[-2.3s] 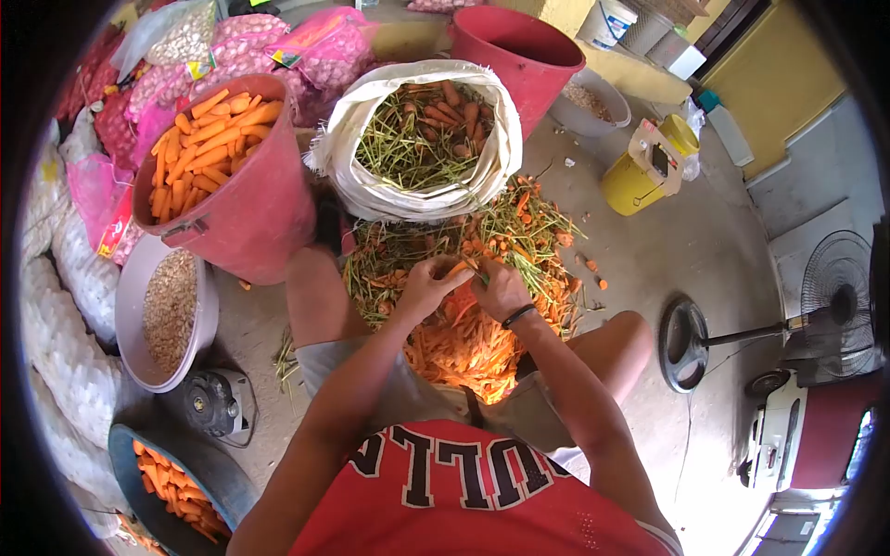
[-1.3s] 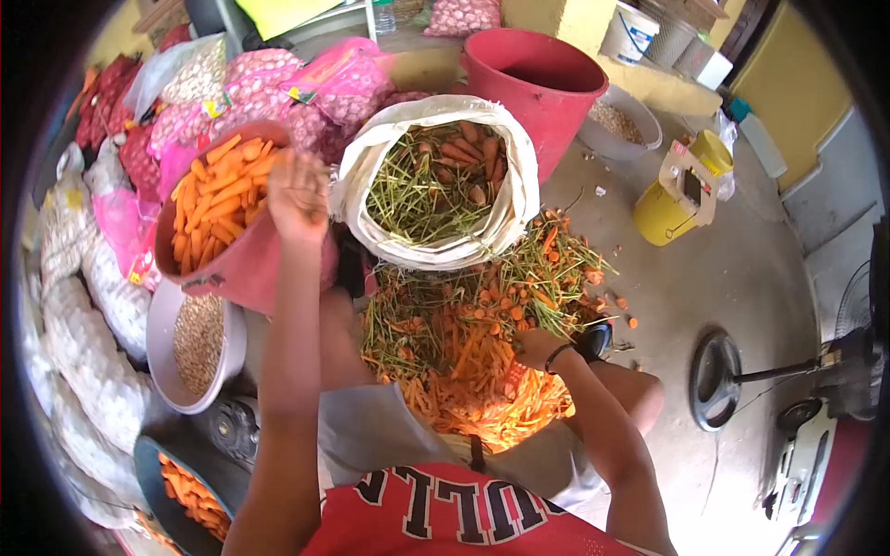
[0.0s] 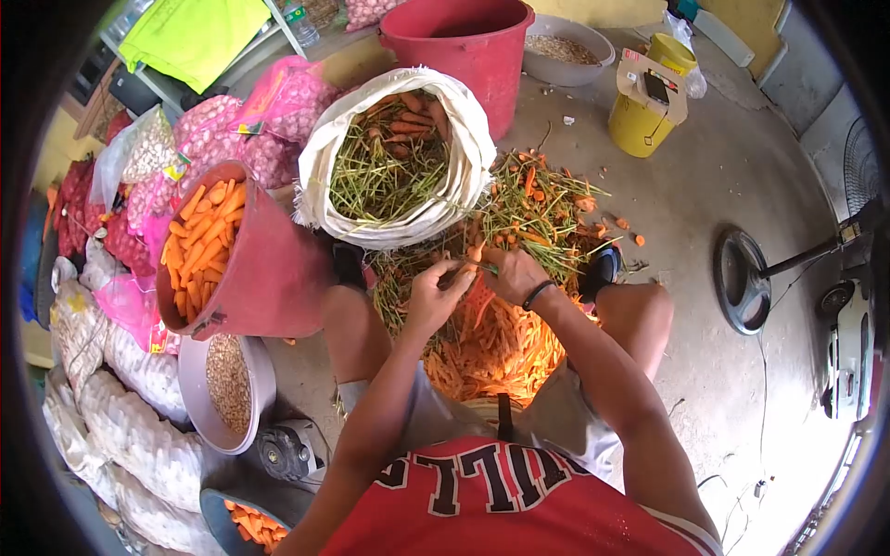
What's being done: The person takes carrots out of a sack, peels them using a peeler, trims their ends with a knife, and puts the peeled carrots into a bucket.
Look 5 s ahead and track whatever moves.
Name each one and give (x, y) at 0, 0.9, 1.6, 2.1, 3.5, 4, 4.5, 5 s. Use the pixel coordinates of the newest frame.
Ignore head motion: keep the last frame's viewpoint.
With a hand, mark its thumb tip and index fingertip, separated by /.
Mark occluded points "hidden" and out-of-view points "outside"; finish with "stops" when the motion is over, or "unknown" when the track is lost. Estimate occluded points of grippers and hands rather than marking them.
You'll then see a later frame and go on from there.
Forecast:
slender tapered carrot: (470, 260) (453, 297) (450, 296) (452, 311) (448, 298) (450, 311) (453, 300) (441, 280)
orange plastic peeler: (477, 296) (469, 305) (464, 304) (484, 262) (466, 303) (484, 260) (497, 250) (487, 293)
green-handled knife: (488, 267) (490, 276) (490, 277) (515, 235) (488, 276) (517, 234) (536, 227) (491, 263)
left hand: (469, 273)/(466, 269) (451, 274)/(464, 265) (445, 271)/(455, 262) (449, 286)/(463, 279) (445, 268)/(460, 268) (450, 286)/(465, 280) (452, 279)/(468, 283) (433, 269)/(439, 255)
right hand: (487, 276)/(486, 258) (470, 299)/(473, 262) (470, 301)/(472, 265) (483, 273)/(492, 237) (470, 296)/(473, 257) (492, 255)/(505, 217) (508, 240)/(528, 227) (496, 273)/(503, 260)

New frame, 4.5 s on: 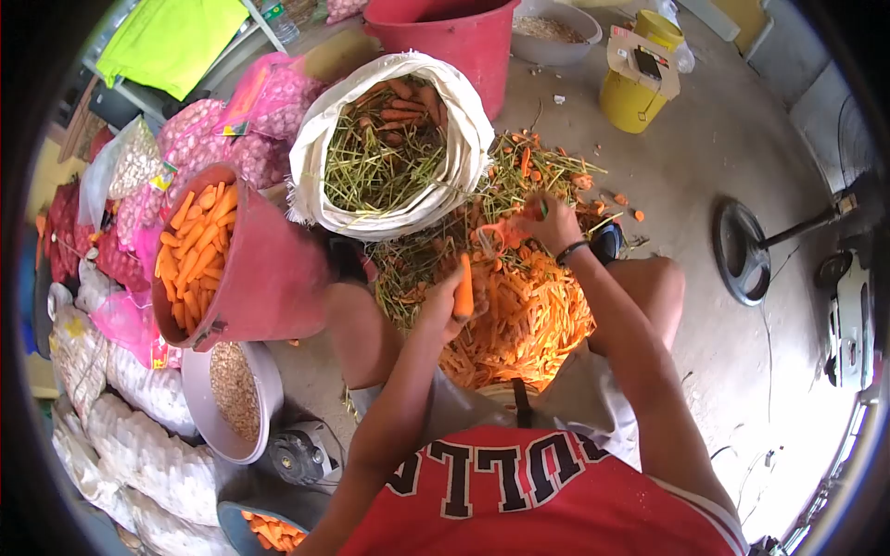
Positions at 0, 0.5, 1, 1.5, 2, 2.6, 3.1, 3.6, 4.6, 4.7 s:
slender tapered carrot: (463, 286) (450, 266) (459, 264) (458, 269) (457, 274) (470, 291) (482, 270) (389, 233) hidden hidden
orange plastic peeler: (503, 232) (495, 277) (479, 314) (475, 320) (475, 326) (486, 328) (495, 330) (415, 291) (547, 127) (539, 136)
green-handled knife: (542, 207) (497, 246) (473, 246) (477, 282) (478, 293) (496, 326) (517, 265) (482, 229) (593, 129) (585, 135)
left hand: (461, 265)/(477, 268) (441, 256)/(446, 241) (467, 268)/(467, 250) (458, 257)/(462, 249) (447, 248)/(461, 239) (460, 250)/(472, 244) (442, 269)/(452, 256) (361, 246)/(369, 242) (425, 89)/(424, 93) (422, 97)/(415, 91)
right hand: (515, 222)/(533, 207) (503, 256)/(509, 242) (467, 301)/(486, 245) (459, 313)/(479, 278) (467, 319)/(481, 294) (489, 344)/(497, 321) (502, 296)/(502, 257) (484, 253)/(493, 263) (572, 135)/(570, 120) (567, 141)/(563, 126)

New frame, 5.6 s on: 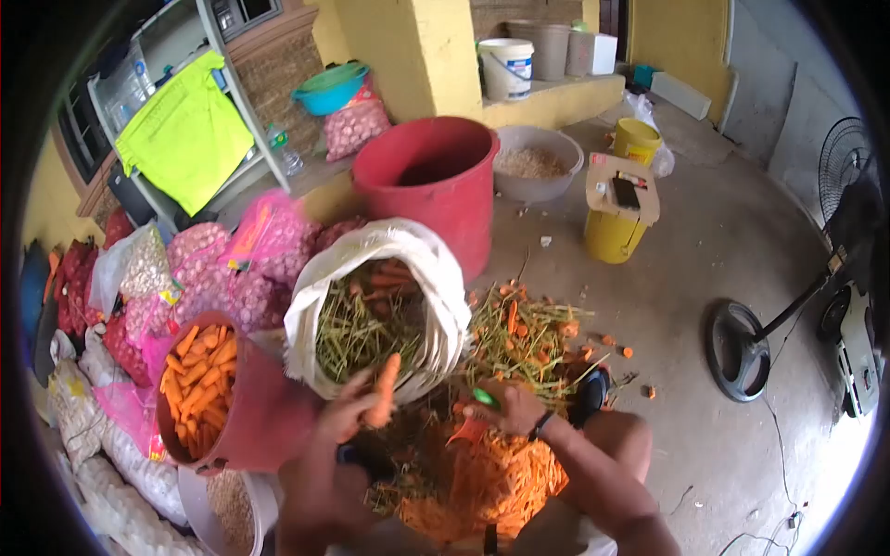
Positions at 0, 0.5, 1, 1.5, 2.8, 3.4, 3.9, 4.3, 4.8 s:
thick tapered carrot: (384, 391) (429, 419) (439, 431) (437, 437) (430, 437) stops
orange plastic peeler: (470, 430) (464, 439) (466, 446) (475, 392) (461, 411) (468, 391) (442, 426) (445, 424) (436, 444)
green-handled knife: (483, 396) (477, 411) (476, 413) (503, 373) (485, 396) (499, 376) (467, 413) (472, 410) (455, 427)
left hand: (378, 394)/(379, 369) (434, 422)/(434, 411) (442, 420)/(442, 405) (435, 416)/(446, 402) (431, 417)/(446, 404) (425, 413)/(439, 404) (422, 409)/(439, 405) (425, 412)/(440, 403) (426, 415)/(441, 412)
right hand: (471, 408)/(476, 386) (471, 418)/(471, 403) (466, 431)/(475, 408) (475, 393)/(497, 361) (457, 417)/(478, 380) (464, 391)/(492, 362) (440, 434)/(458, 393) (443, 430)/(463, 389) (436, 446)/(451, 407)

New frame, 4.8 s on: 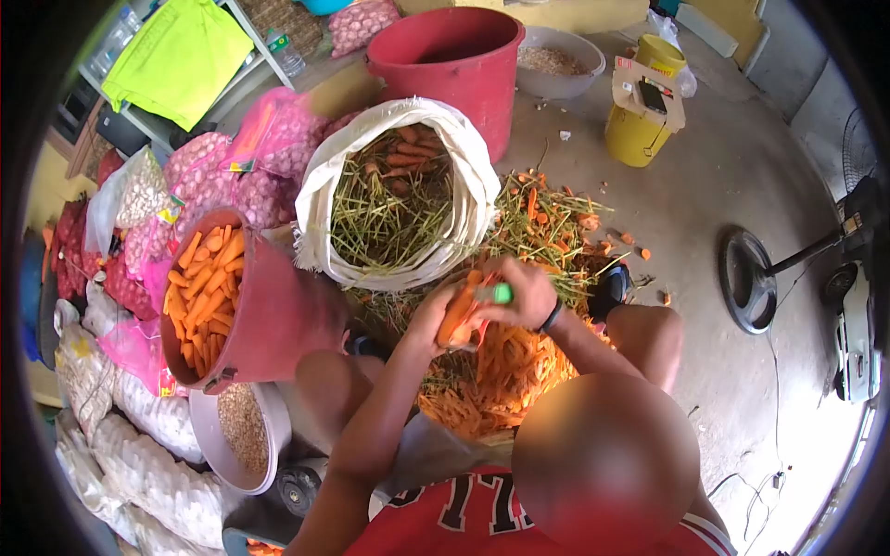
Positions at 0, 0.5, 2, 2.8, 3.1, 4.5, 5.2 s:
thick tapered carrot: (458, 310) (461, 315) (429, 287) (454, 269) (437, 263) hidden hidden
orange plastic peeler: (474, 314) (497, 279) (465, 313) (460, 317) (450, 311) (538, 235) (545, 243)
green-handled knife: (496, 293) (519, 257) (470, 269) (474, 279) (496, 261) (575, 236) (575, 235)
left hand: (462, 282)/(477, 281) (466, 282)/(482, 277) (400, 265)/(415, 262) (418, 258)/(433, 252) (408, 257)/(423, 251) (411, 167)/(409, 169) (410, 148)/(404, 141)
right hand: (475, 317)/(491, 270) (493, 279)/(516, 239) (479, 283)/(482, 263) (467, 293)/(483, 274) (481, 271)/(499, 261) (575, 252)/(568, 220) (577, 246)/(569, 228)

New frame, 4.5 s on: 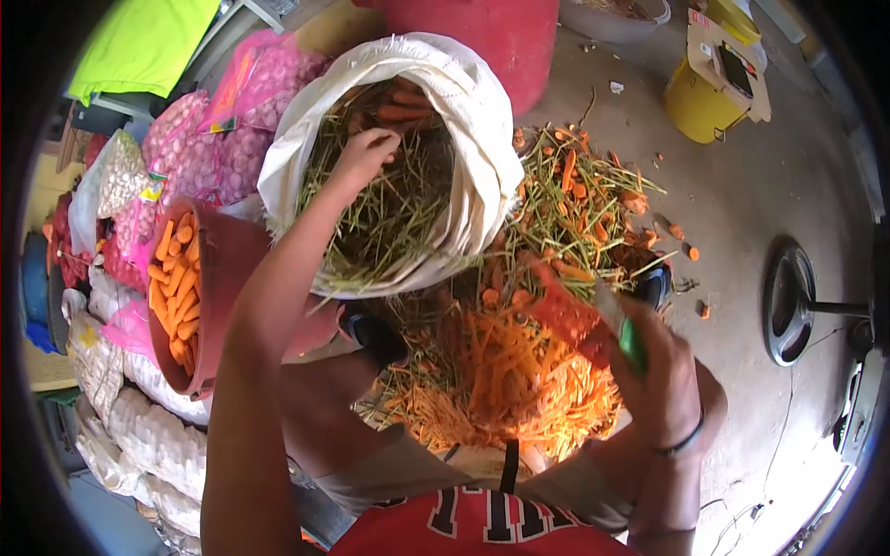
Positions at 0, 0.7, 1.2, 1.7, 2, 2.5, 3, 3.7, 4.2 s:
long blunt carrot: hidden (384, 123) (420, 310) (470, 291) (435, 277) (449, 285) (447, 304) (444, 308) (436, 305)
orange plastic peeler: (563, 311) (571, 326) (510, 376) (485, 320) (503, 270) (468, 313) (480, 315) (532, 248) (454, 332)
green-handled knife: (622, 328) (621, 319) (541, 321) (510, 283) (537, 250) (517, 281) (530, 292) (589, 241) (493, 309)
left hand: (396, 136)/(397, 136) (403, 102)/(397, 91) (436, 305)/(446, 275) (488, 313)/(483, 285) (425, 234)/(453, 225) (446, 251)/(465, 243) (452, 263)/(477, 254) (441, 271)/(466, 261) (430, 259)/(454, 252)
right hand: (613, 350)/(618, 299) (620, 340)/(617, 305) (538, 340)/(544, 314) (502, 295)/(512, 273) (492, 288)/(527, 241) (470, 309)/(502, 255) (478, 316)/(511, 266) (522, 255)/(574, 213) (455, 331)/(483, 271)

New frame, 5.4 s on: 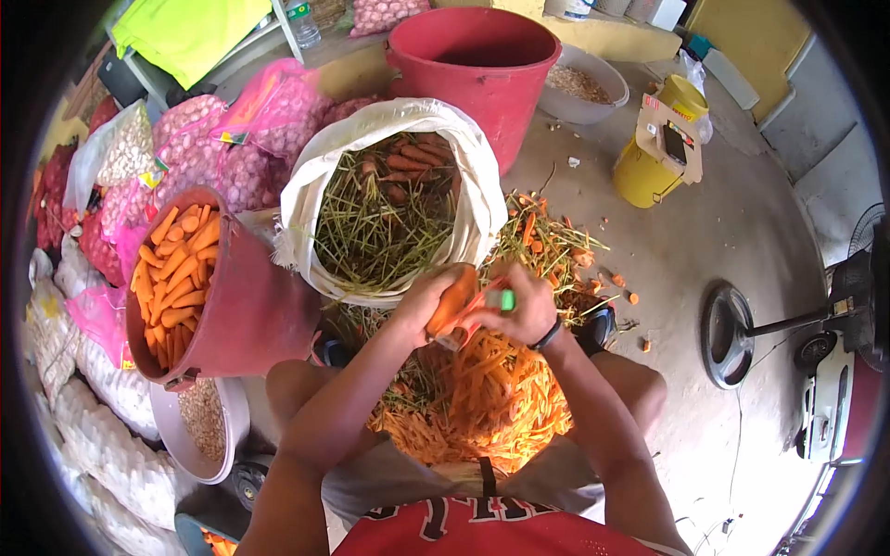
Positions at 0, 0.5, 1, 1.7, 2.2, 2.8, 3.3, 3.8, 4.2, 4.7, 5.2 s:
long blunt carrot: (452, 302) (457, 312) (456, 307) (459, 308) (470, 284) (474, 296) (456, 272) (468, 285) (268, 222) hidden hidden
orange plastic peeler: (473, 314) (505, 277) (530, 256) (517, 263) (479, 311) (500, 325) (472, 303) (481, 314) (491, 347) (479, 345) (482, 332)
green-handled knife: (502, 299) (539, 264) (562, 247) (551, 252) (501, 291) (513, 299) (500, 280) (502, 282) (495, 313) (485, 312) (486, 303)
left hand: (456, 266)/(473, 269) (468, 276)/(481, 279) (465, 274)/(479, 279) (467, 272)/(480, 284) (484, 294)/(479, 284) (483, 285)/(480, 277) (467, 269)/(467, 264) (480, 290)/(480, 279) (245, 209)/(264, 203) (391, 178)/(389, 170) (377, 140)/(376, 135)
right hand: (477, 308)/(506, 265) (498, 280)/(530, 246) (518, 258)/(555, 232) (512, 267)/(547, 237) (498, 297)/(494, 278) (511, 306)/(515, 297) (494, 283)/(496, 272) (496, 291)/(501, 284) (493, 324)/(500, 313) (483, 321)/(495, 315) (486, 309)/(495, 300)

